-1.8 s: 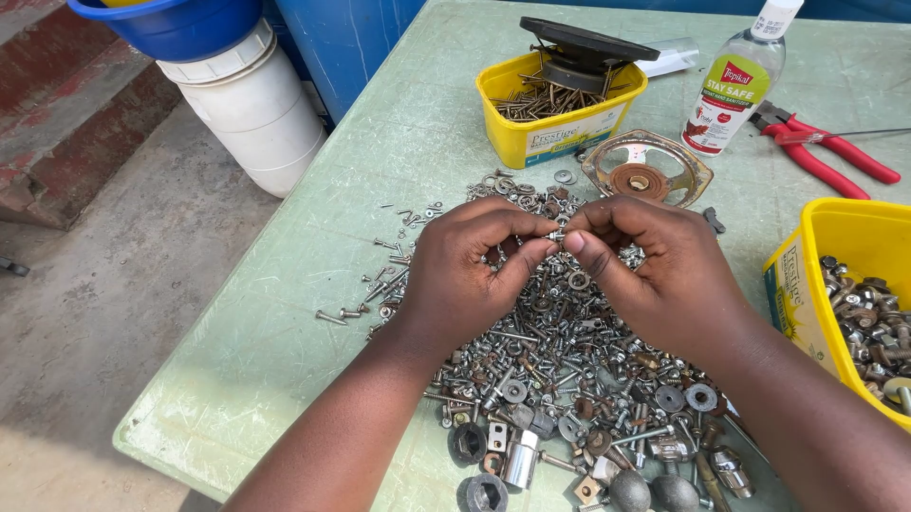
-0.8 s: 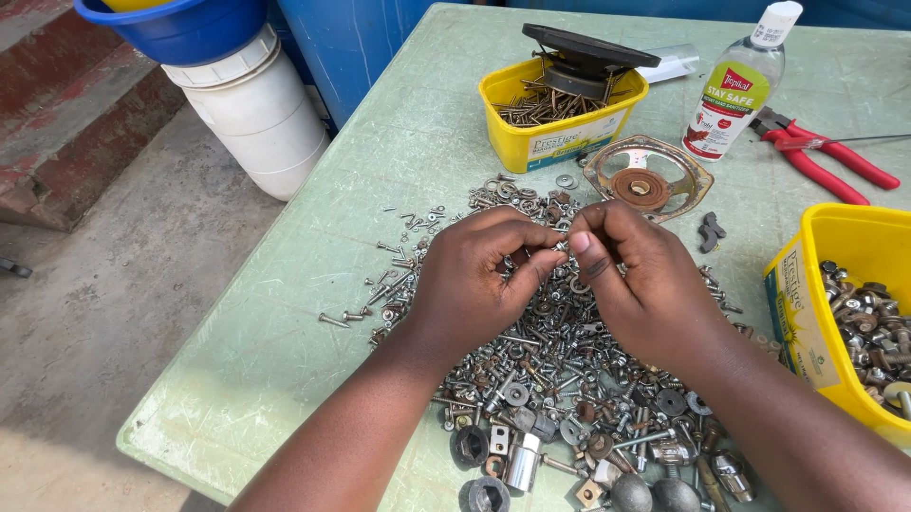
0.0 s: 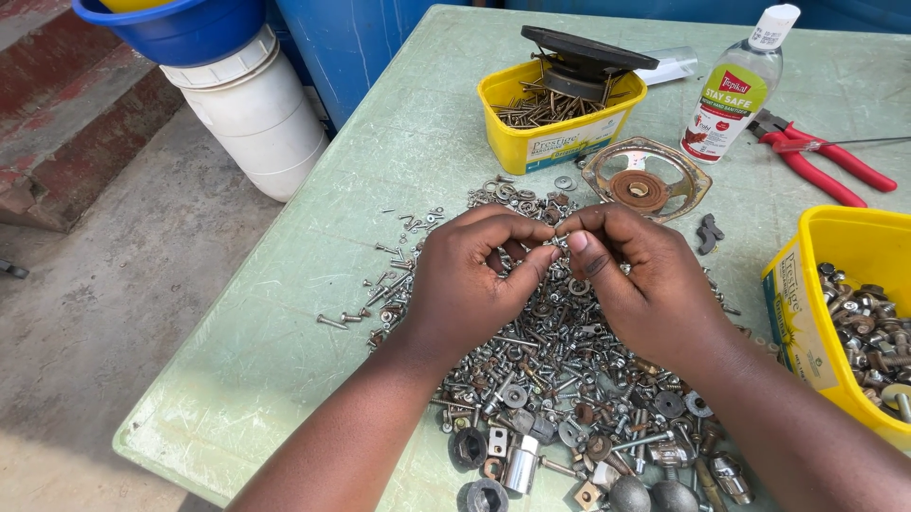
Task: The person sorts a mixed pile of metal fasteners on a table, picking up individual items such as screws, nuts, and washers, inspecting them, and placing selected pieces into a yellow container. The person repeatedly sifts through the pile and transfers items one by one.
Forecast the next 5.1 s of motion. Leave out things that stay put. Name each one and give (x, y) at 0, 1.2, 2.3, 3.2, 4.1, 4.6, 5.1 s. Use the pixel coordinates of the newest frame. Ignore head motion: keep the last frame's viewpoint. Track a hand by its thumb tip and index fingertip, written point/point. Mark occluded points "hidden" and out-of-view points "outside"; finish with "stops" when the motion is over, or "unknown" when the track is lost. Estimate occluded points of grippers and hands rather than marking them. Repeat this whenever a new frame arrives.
small silver bolt with nut: (559, 240) (562, 251) (562, 261) (555, 258) (559, 261) stops
left hand: (551, 250)/(552, 235) (555, 263)/(554, 250) (556, 272)/(562, 257) (551, 268)/(555, 256) (556, 269)/(560, 258) stops
right hand: (576, 241)/(559, 235) (577, 255)/(573, 241) (578, 250)/(610, 285) (567, 261)/(571, 273) (571, 266)/(572, 271) (579, 245)/(566, 262) (574, 259)/(564, 270)

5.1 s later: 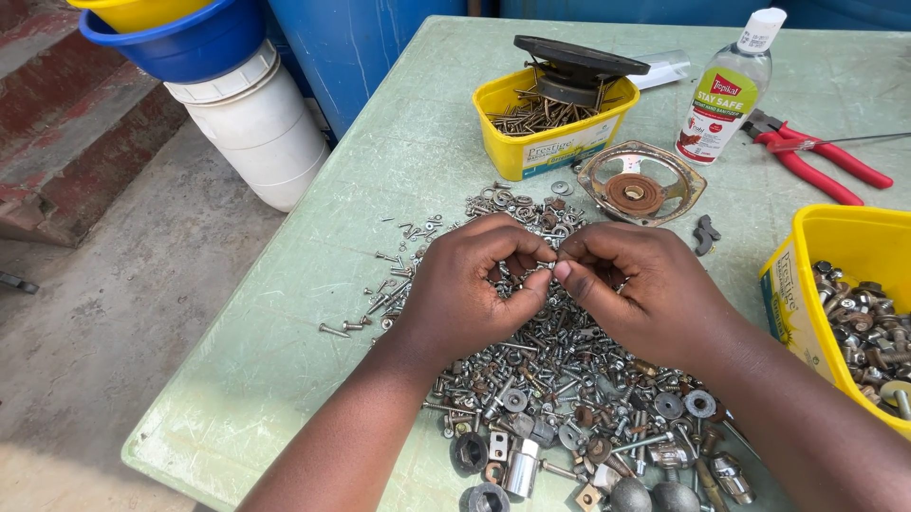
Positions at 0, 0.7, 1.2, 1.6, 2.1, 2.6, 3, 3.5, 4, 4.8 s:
small silver bolt with nut: (549, 265) (549, 263) (553, 266) (552, 231) (552, 230) (556, 236) (555, 238) (554, 245) (556, 250) (563, 254)
left hand: (550, 271)/(551, 260) (549, 270)/(550, 258) (552, 272)/(554, 259) (547, 239)/(567, 225) (542, 232)/(567, 218) (559, 241)/(570, 210) (544, 242)/(549, 228) (550, 247)/(553, 237) (553, 253)/(558, 242) (558, 251)/(563, 249)
right hand: (562, 258)/(554, 269) (564, 249)/(556, 259) (570, 242)/(565, 271) (554, 255)/(546, 233) (560, 237)/(546, 248) (563, 233)/(557, 239) (558, 239)/(557, 244) (574, 242)/(563, 253) (569, 248)/(563, 256) (571, 253)/(569, 264)

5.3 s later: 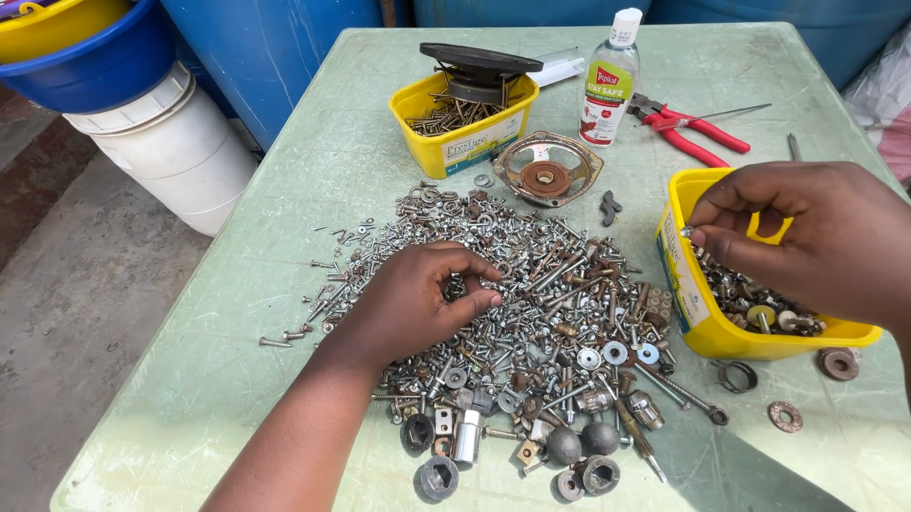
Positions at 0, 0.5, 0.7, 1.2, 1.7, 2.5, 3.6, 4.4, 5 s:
left hand: (500, 301)/(501, 281) (499, 336)/(513, 301) (502, 333)/(512, 301) (509, 321)/(515, 295) (467, 260)/(463, 244) (401, 221)/(394, 232) (383, 218)/(381, 239) (558, 304)/(568, 306) (367, 223)/(391, 201)
right hand: (703, 237)/(702, 230) (707, 278)/(710, 266) (613, 285)/(608, 270) (598, 328)/(580, 315) (585, 340)/(574, 326) (583, 348)/(575, 330) (587, 352)/(581, 334) (531, 429)/(586, 399) (450, 206)/(464, 215)

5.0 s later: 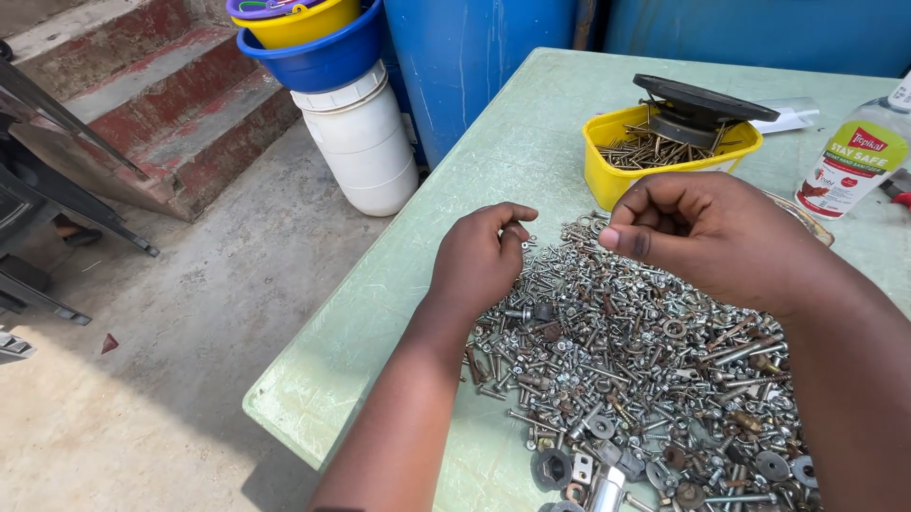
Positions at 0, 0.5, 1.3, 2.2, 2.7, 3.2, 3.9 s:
left hand: (508, 232)/(535, 216) (528, 266)/(536, 250) (509, 231)/(512, 224) (512, 238)/(516, 231) (513, 240)/(520, 233) (520, 245)/(526, 237) (546, 252)/(550, 240)
right hand: (602, 236)/(613, 247) (588, 246)/(570, 238) (592, 241)/(579, 234) (593, 239)/(578, 229) (607, 247)/(576, 249) (599, 249)/(584, 247) (598, 249)/(586, 247)

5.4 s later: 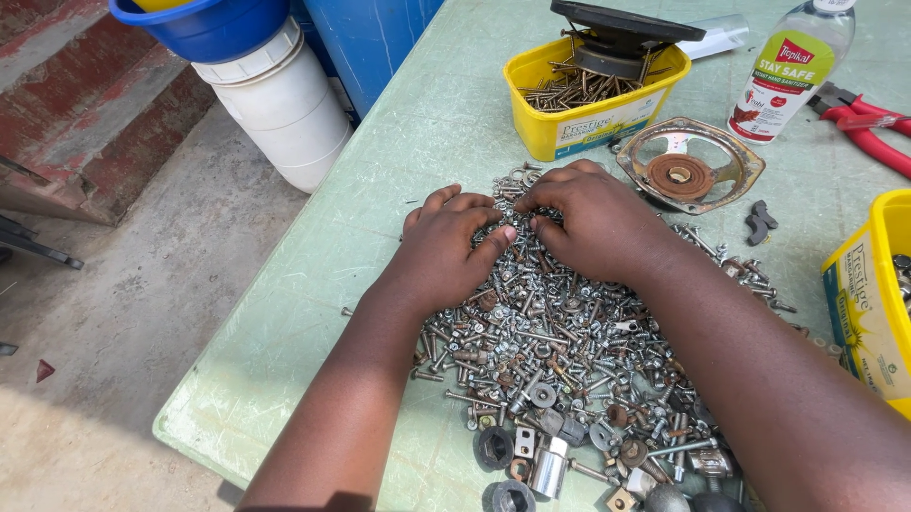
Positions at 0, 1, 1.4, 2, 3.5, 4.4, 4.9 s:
left hand: (505, 224)/(501, 217) (477, 164)/(491, 136) (327, 126)/(351, 106) (343, 124)/(368, 116) (353, 120)/(384, 124) (394, 132)/(415, 136) (414, 145)/(433, 147)
right hand: (538, 219)/(526, 215) (524, 186)/(528, 175) (530, 176)/(537, 178) (535, 194)/(530, 180) (519, 196)/(522, 189) (518, 192)/(513, 184) (526, 187)/(513, 179)

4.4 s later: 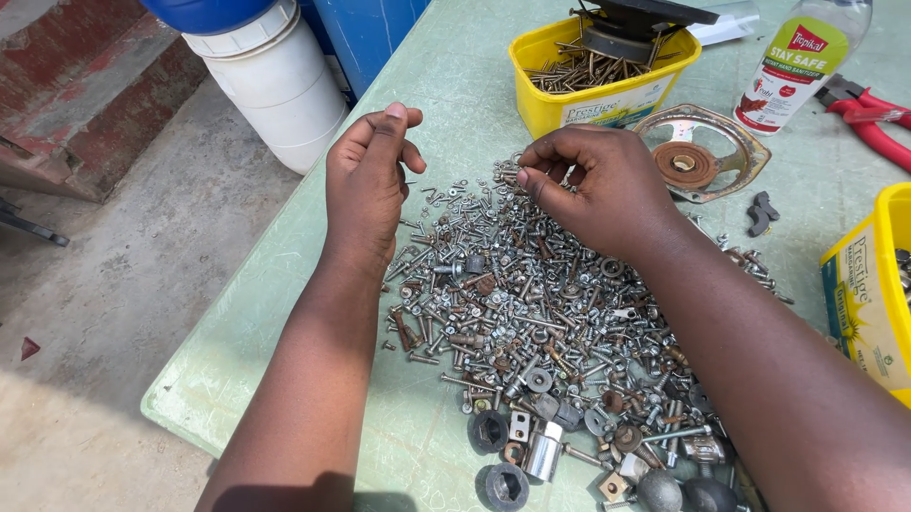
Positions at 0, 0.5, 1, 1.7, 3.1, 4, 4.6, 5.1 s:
left hand: (399, 108)/(421, 114) (420, 124)/(439, 126) (456, 166)/(466, 172) (490, 222)/(512, 196) (535, 242)/(524, 245) (543, 239)/(525, 246) (483, 246)/(491, 246) (507, 322)/(498, 311)
right hand: (527, 177)/(522, 168) (535, 171)/(522, 162) (579, 158)/(558, 146) (607, 155)/(590, 152) (611, 269)/(605, 260) (639, 303)/(629, 289) (643, 291)/(634, 282) (635, 301)/(630, 290)

